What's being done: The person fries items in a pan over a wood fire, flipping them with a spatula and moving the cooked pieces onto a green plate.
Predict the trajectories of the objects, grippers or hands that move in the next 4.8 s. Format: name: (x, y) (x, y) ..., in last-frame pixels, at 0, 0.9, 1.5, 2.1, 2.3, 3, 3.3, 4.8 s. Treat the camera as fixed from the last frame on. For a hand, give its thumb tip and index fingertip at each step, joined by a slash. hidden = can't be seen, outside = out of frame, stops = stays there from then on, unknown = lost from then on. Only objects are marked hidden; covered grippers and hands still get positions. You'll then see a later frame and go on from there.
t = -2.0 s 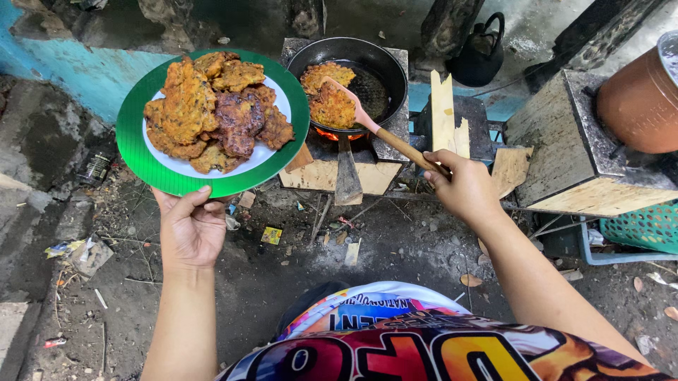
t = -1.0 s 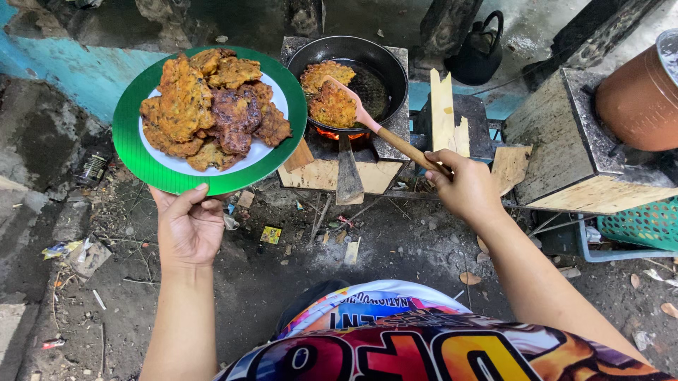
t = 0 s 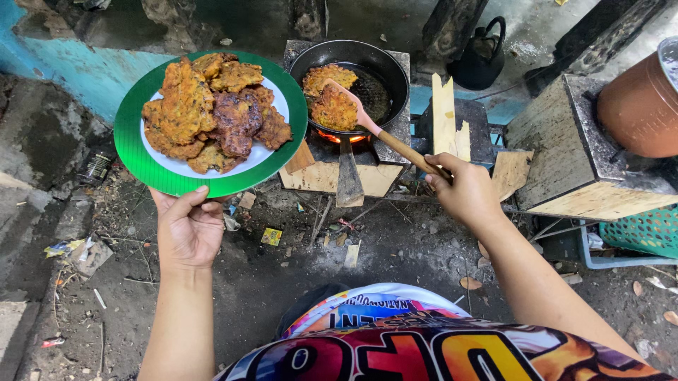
green plate piled with fritters: (210, 124) (209, 122) (211, 123) (210, 115) (210, 118) (211, 116) (212, 117) (281, 75)
pink slotted spatula with wooden handle: (386, 137) (386, 135) (388, 134) (388, 137) (386, 136) (384, 137) (385, 136) (409, 67)
golden fritter: (334, 110) (334, 109) (334, 107) (331, 108) (329, 109) (330, 110) (330, 110) (357, 17)
left hand: (204, 192)/(164, 157) (202, 190)/(162, 156) (204, 190)/(165, 156) (204, 185)/(163, 153) (204, 184)/(164, 154) (206, 184)/(166, 150) (206, 183)/(167, 152) (286, 132)/(245, 104)
right hand: (425, 177)/(428, 157) (426, 177)/(428, 157) (427, 174)/(429, 155) (426, 172)/(427, 153) (425, 171)/(427, 152) (423, 172)/(424, 154) (423, 169)/(425, 152) (440, 128)/(435, 96)

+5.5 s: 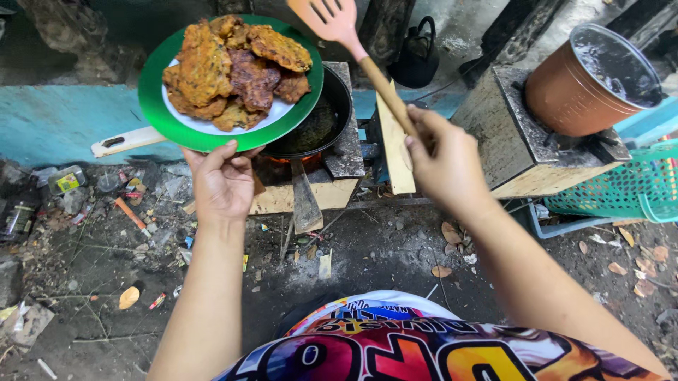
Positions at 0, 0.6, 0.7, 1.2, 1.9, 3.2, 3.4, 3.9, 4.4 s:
green plate piled with fritters: (231, 84) (126, 135) (120, 142) (102, 160) (125, 171) (161, 179) (164, 179) (165, 175) (166, 172)
pink slotted spatula with wooden handle: (369, 68) (353, 101) (339, 105) (349, 116) (344, 136) (338, 154) stops
golden fritter: (280, 49) (182, 91) (176, 96) (158, 110) (182, 124) (216, 139) (218, 139) (220, 136) (220, 133)
golden fritter: (267, 100) (267, 100) (263, 110) (277, 132) (278, 132) (276, 134) stops
left hand: (233, 146)/(193, 121) (141, 207)/(79, 182) (137, 213)/(74, 189) (125, 233)/(56, 211) (143, 242)/(84, 218) (168, 246)/(117, 219) (169, 246)/(118, 217) (169, 244)/(118, 214) (170, 242)/(120, 212)
right hand: (408, 139)/(410, 111) (377, 114)/(373, 109) (365, 115)/(364, 108) (393, 132)/(386, 116) (397, 137)/(388, 131) (383, 191)/(378, 169) stops

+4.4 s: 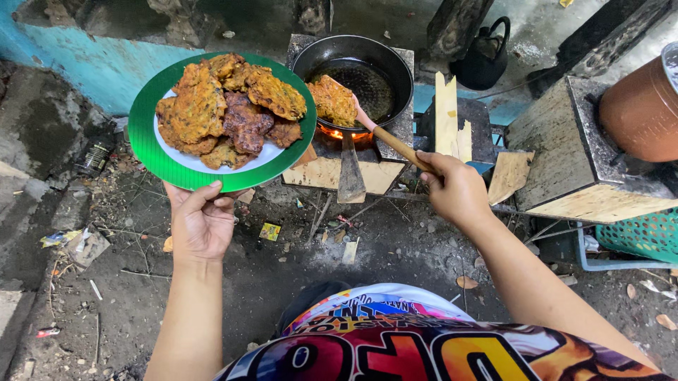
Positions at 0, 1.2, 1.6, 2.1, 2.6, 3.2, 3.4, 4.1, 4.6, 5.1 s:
green plate piled with fritters: (222, 123) (220, 120) (218, 118) (212, 115) (211, 116) (215, 118) (215, 118) (206, 117) (222, 120) (273, 129)
pink slotted spatula with wooden handle: (381, 132) (382, 134) (381, 134) (380, 134) (380, 134) (381, 132) (383, 130) (382, 130) (385, 132) (417, 111)
golden fritter: (275, 94) (274, 91) (273, 88) (267, 85) (266, 87) (271, 88) (272, 89) (260, 85) (279, 94) (326, 116)
golden fritter: (332, 101) (333, 103) (332, 105) (330, 106) (330, 107) (331, 105) (331, 106) (328, 104) (333, 105) (355, 75)
left hand: (217, 187)/(177, 153) (216, 183)/(174, 149) (215, 181)/(172, 146) (210, 181)/(166, 145) (207, 182)/(164, 146) (208, 183)/(168, 148) (208, 184)/(168, 150) (200, 183)/(160, 151) (208, 183)/(173, 146) (240, 184)/(216, 141)
right hand: (423, 177)/(420, 155) (425, 176)/(421, 154) (425, 175)/(421, 152) (426, 172)/(422, 150) (427, 172)/(423, 150) (427, 167)/(423, 146) (431, 162)/(428, 141) (429, 167)/(426, 144) (436, 157)/(430, 143) (469, 138)/(461, 126)

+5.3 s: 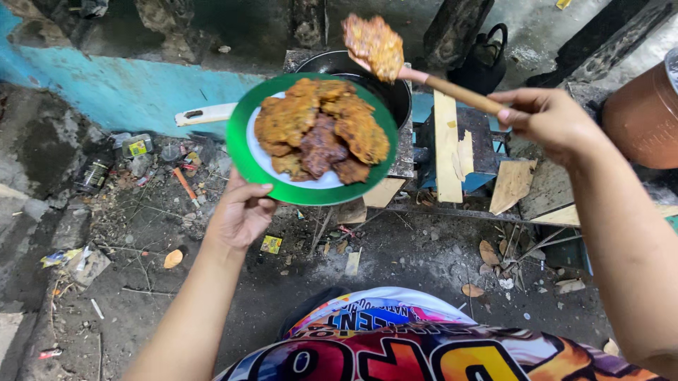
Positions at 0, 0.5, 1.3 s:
green plate piled with fritters: (312, 139) (383, 132) (391, 106)
pink slotted spatula with wooden handle: (436, 84) (455, 65) (469, 40)
golden fritter: (362, 135) (432, 144) (447, 119)
left hand: (269, 188)/(254, 146) (321, 166)/(320, 120) (335, 146)/(329, 98)
right hand: (498, 114)/(490, 99) (529, 99)/(520, 78) (537, 92)/(538, 57)

